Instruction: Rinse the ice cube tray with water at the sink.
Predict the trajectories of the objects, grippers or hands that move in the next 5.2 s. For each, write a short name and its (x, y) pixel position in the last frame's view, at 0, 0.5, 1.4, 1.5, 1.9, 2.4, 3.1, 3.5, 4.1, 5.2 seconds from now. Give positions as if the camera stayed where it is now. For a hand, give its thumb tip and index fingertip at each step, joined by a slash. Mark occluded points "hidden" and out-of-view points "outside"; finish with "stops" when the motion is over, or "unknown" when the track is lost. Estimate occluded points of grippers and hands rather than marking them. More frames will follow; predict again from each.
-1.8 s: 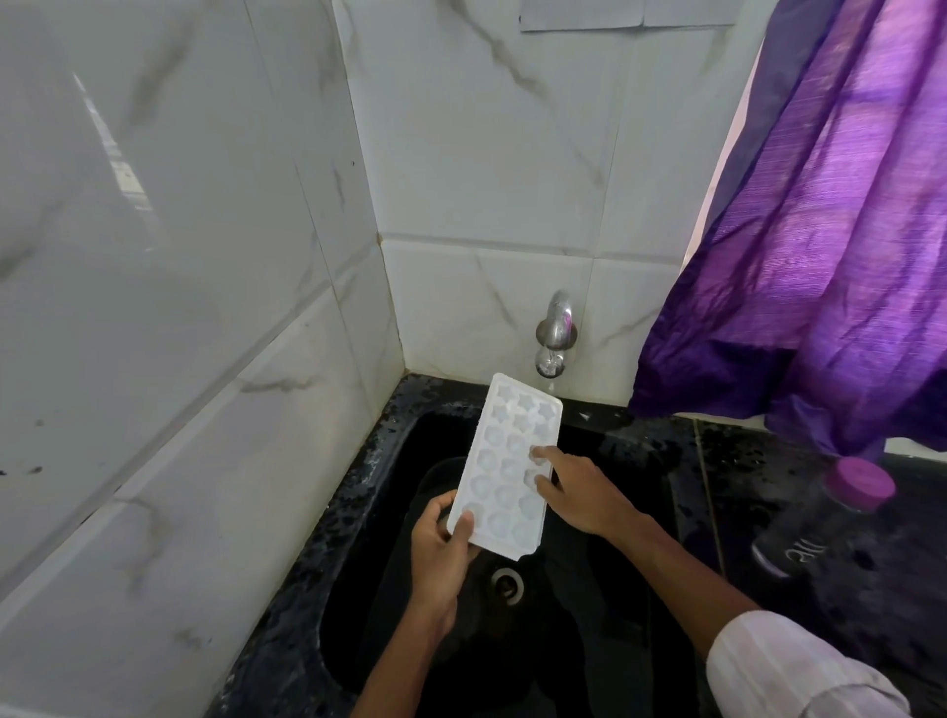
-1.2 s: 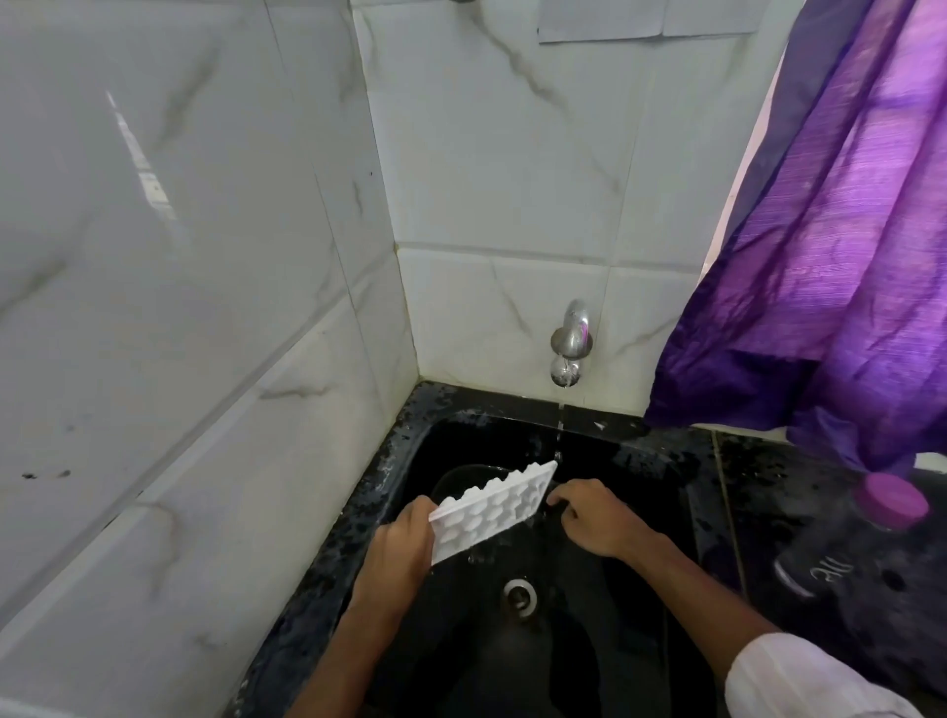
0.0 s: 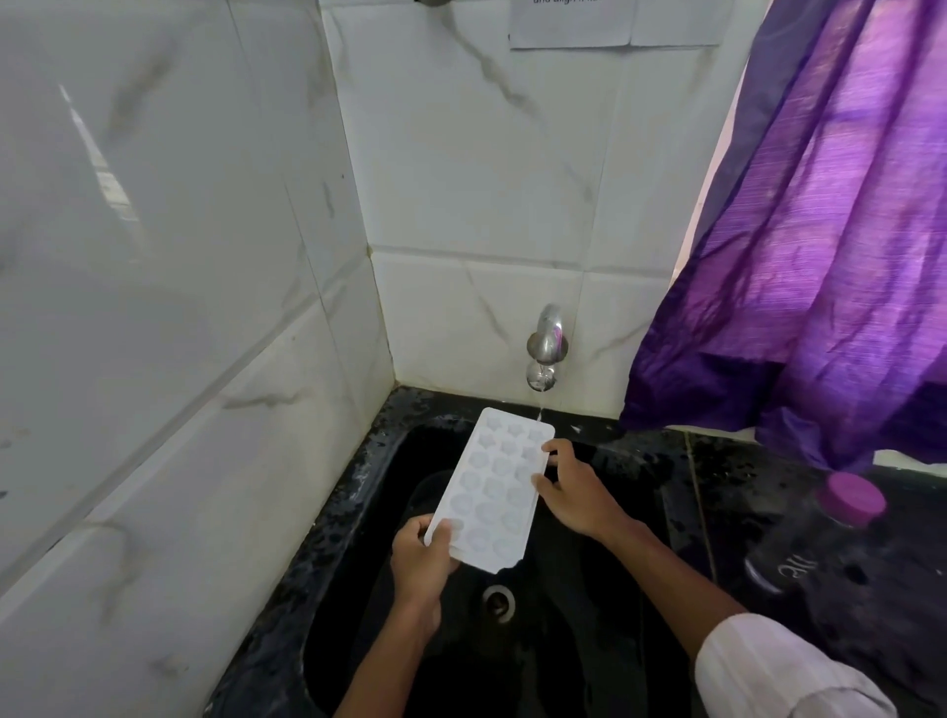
white ice cube tray: (491, 489) (497, 483) (502, 481) (504, 483) (509, 484) (510, 489) (531, 486) (528, 487) (534, 487) (541, 490)
left hand: (450, 525)/(449, 523) (451, 522)/(455, 516) (460, 519)/(465, 509) (459, 522)/(464, 510) (466, 524)/(472, 510) (465, 529)/(471, 514) (488, 524)/(494, 505) (489, 531)/(495, 511) (495, 528)/(502, 508) (497, 529)/(504, 510)
right hand: (534, 476)/(541, 449) (536, 468)/(532, 447) (541, 463)/(537, 441) (541, 467)/(537, 445) (549, 466)/(542, 444) (549, 476)/(547, 452) (564, 463)/(545, 439) (559, 462)/(544, 437) (563, 473)/(551, 436) (527, 454)/(529, 435)

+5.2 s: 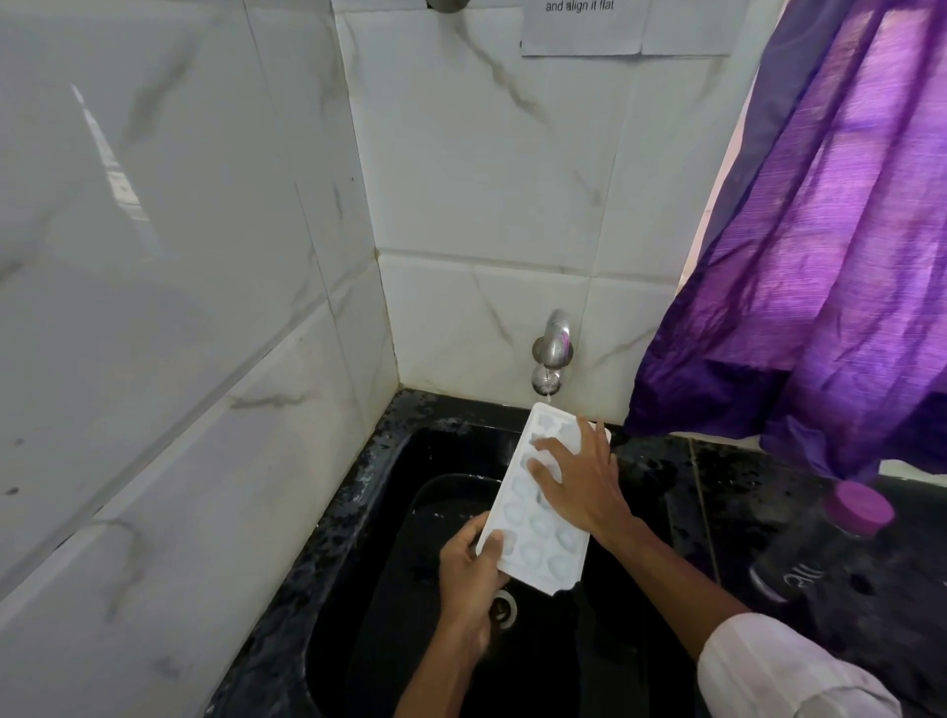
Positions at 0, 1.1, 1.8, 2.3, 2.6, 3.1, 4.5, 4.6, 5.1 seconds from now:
white ice cube tray: (546, 496) (548, 508) (543, 508) (459, 528) (436, 526) (443, 510) (520, 520) stops
left hand: (502, 534)/(509, 515) (512, 549)/(520, 521) (503, 552)/(513, 525) (395, 568)/(424, 530) (360, 621)/(405, 552) (391, 545)/(404, 516) (472, 545)/(487, 520) stops
right hand: (532, 459)/(534, 440) (531, 464)/(542, 448) (530, 470)/(538, 448) (538, 508)/(557, 483) (545, 511)/(562, 488) (539, 487)/(552, 466) (537, 456)/(546, 439) stops

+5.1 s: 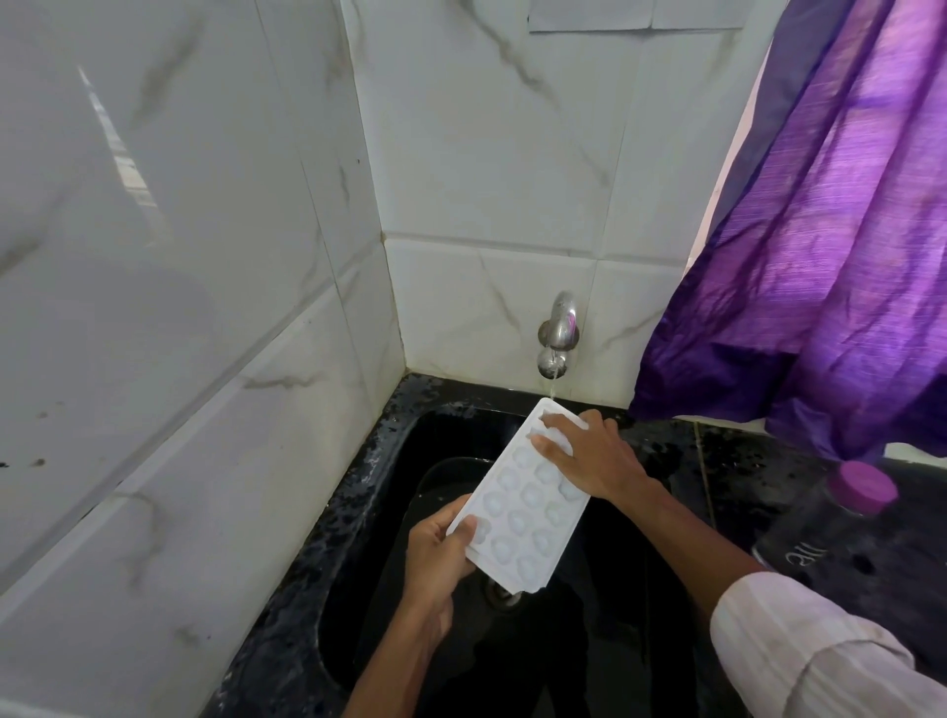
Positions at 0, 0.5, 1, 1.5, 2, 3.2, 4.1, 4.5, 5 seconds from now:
white ice cube tray: (524, 496) (521, 494) (520, 495) (521, 494) (510, 489) (504, 486) (504, 485) (502, 483) (496, 479)
left hand: (475, 523)/(492, 499) (472, 522)/(489, 497) (470, 521)/(487, 495) (471, 524)/(491, 498) (462, 521)/(476, 496) (452, 513)/(466, 489) (451, 511)/(466, 487) (450, 511)/(466, 488) (445, 508)/(460, 483)

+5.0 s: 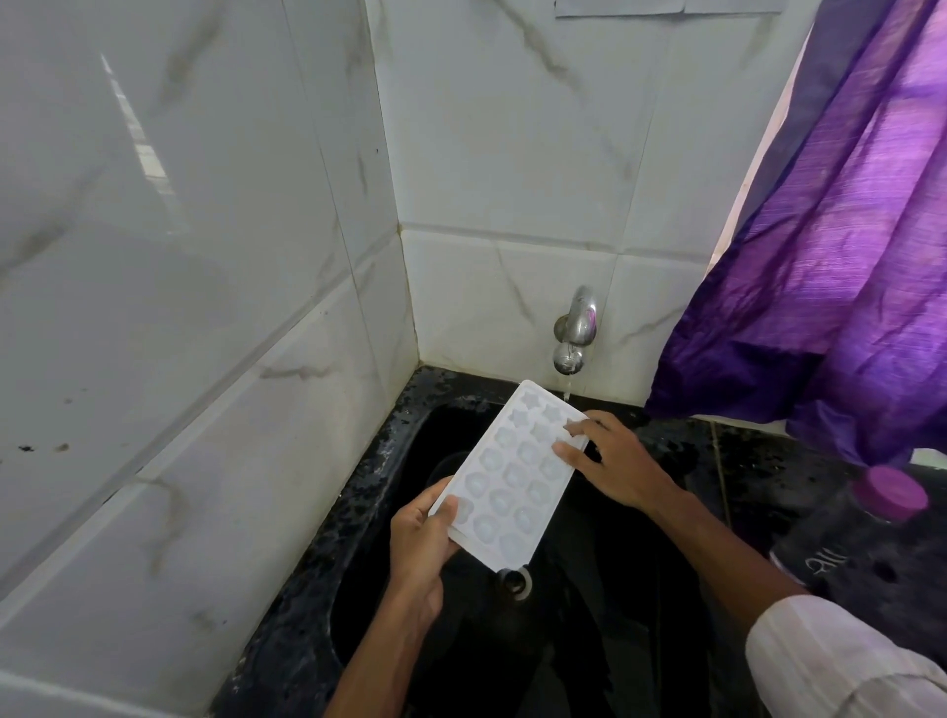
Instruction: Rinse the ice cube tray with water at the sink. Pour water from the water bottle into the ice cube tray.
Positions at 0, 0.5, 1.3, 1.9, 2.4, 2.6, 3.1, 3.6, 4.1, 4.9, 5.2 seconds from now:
white ice cube tray: (511, 475) (511, 471) (508, 470) (526, 476) (520, 495) (528, 507) (522, 535) (525, 519) (524, 530) (589, 624) (655, 654)
left hand: (459, 503)/(475, 478) (461, 498)/(476, 472) (457, 500)/(461, 488) (470, 507)/(486, 498) (494, 520)/(492, 526) (486, 512)/(510, 494) (449, 493)/(457, 493) (448, 479)/(458, 489) (447, 491)/(456, 502) (487, 584)/(496, 589) (541, 610)/(545, 594)
right hand: (560, 446)/(567, 431) (558, 438)/(564, 428) (554, 440)/(561, 427) (616, 461)/(555, 454) (593, 474)/(568, 478) (593, 489)/(575, 496) (594, 357)/(586, 386) (571, 352)/(563, 341) (596, 422)/(588, 438) (692, 622)/(690, 609) (779, 681)/(773, 652)

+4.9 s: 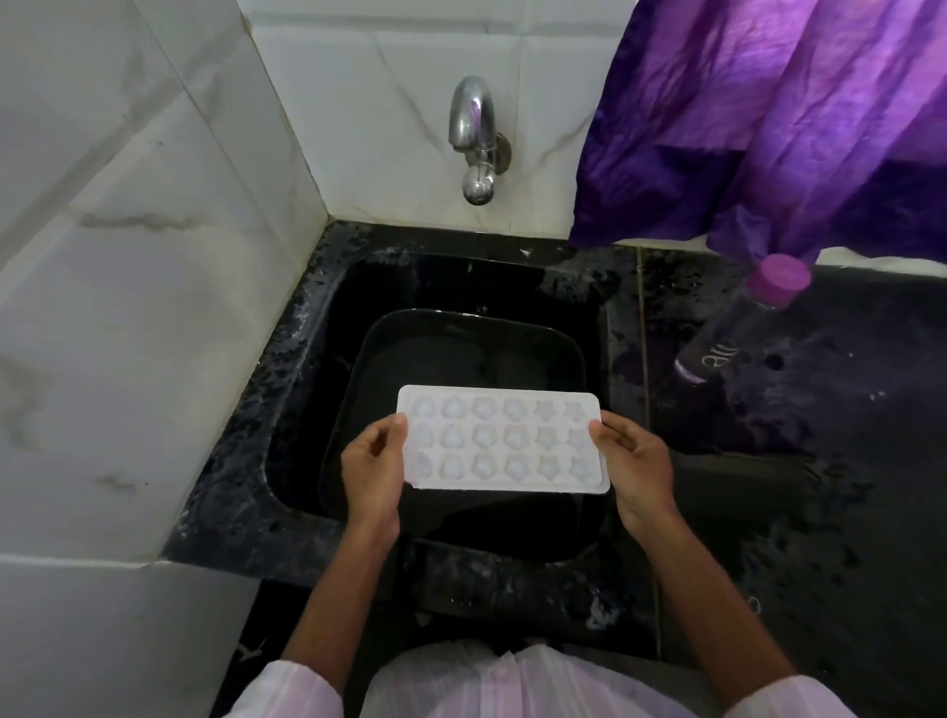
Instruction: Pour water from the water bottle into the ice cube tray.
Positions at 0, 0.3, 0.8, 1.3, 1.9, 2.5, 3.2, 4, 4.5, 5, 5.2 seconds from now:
white ice cube tray: (502, 438) (558, 451) (704, 466) (721, 450) (727, 457) stops
purple bottle cap: (778, 280) (778, 280) (778, 280) (778, 280) (778, 280) (786, 276) (790, 278) (794, 277) (797, 277) stops
left hand: (401, 418)/(412, 421) (456, 432)/(461, 419) (611, 439)/(613, 421) (638, 435)/(637, 419) (658, 404)/(652, 387) (798, 300)/(783, 253) (808, 304)/(801, 248) (799, 300)/(802, 250) (790, 310)/(793, 242) (803, 305)/(790, 220) (842, 301)/(781, 231)
right hand: (593, 423)/(593, 413) (662, 457)/(662, 436) (839, 505)/(844, 491) (854, 482)/(855, 463) (830, 442)/(846, 416) (739, 320)/(762, 274) (731, 320)/(750, 293) (728, 318)/(747, 301) (727, 318)/(745, 294) (728, 317)/(745, 297) (723, 320)/(741, 308)

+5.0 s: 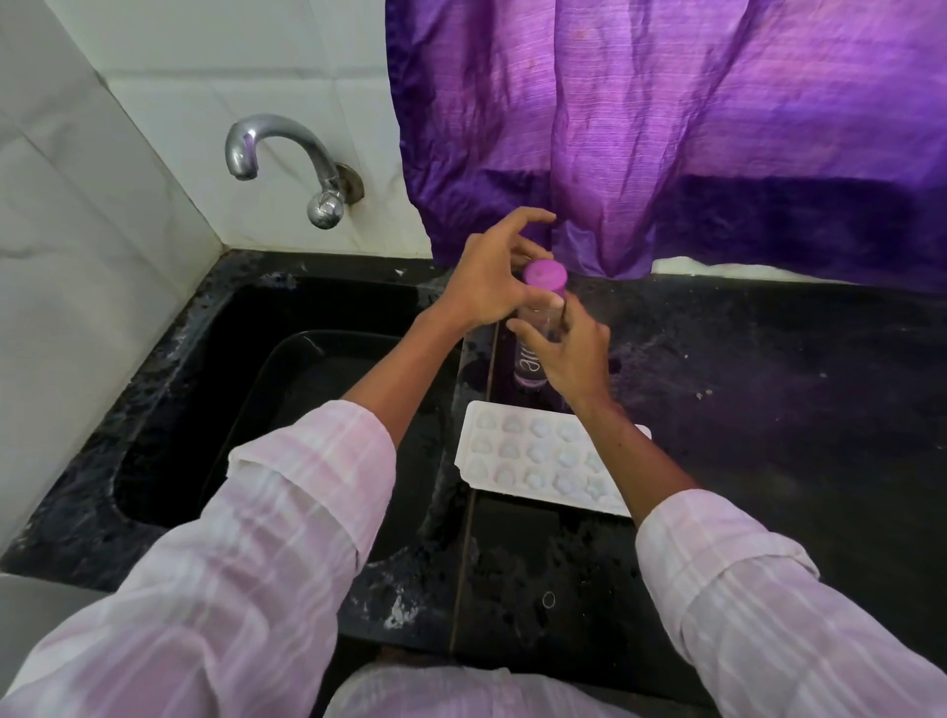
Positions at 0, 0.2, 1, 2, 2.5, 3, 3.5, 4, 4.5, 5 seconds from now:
clear water bottle: (536, 336) (535, 339) (536, 337) (536, 329) (553, 325) (556, 425) (554, 469) (554, 496) (550, 512) (542, 513)
purple bottle cap: (545, 277) (545, 277) (548, 278) (467, 316) (480, 351) (486, 361) stops
left hand: (559, 306)/(547, 229) (587, 300)/(543, 240) (557, 308)/(557, 231) (470, 306)/(466, 303) (489, 354)/(479, 345) (491, 383)/(481, 366) (466, 417)/(464, 415) (463, 445)/(466, 448) (461, 468)/(466, 473) (454, 467)/(460, 470)
right hand: (510, 320)/(539, 302) (515, 323)/(541, 313) (513, 322)/(537, 309) (508, 322)/(534, 304) (521, 321)/(547, 296) (521, 424)/(545, 389) (513, 466)/(538, 429) (505, 488)/(526, 455) (493, 496)/(524, 468) (484, 500)/(516, 469)

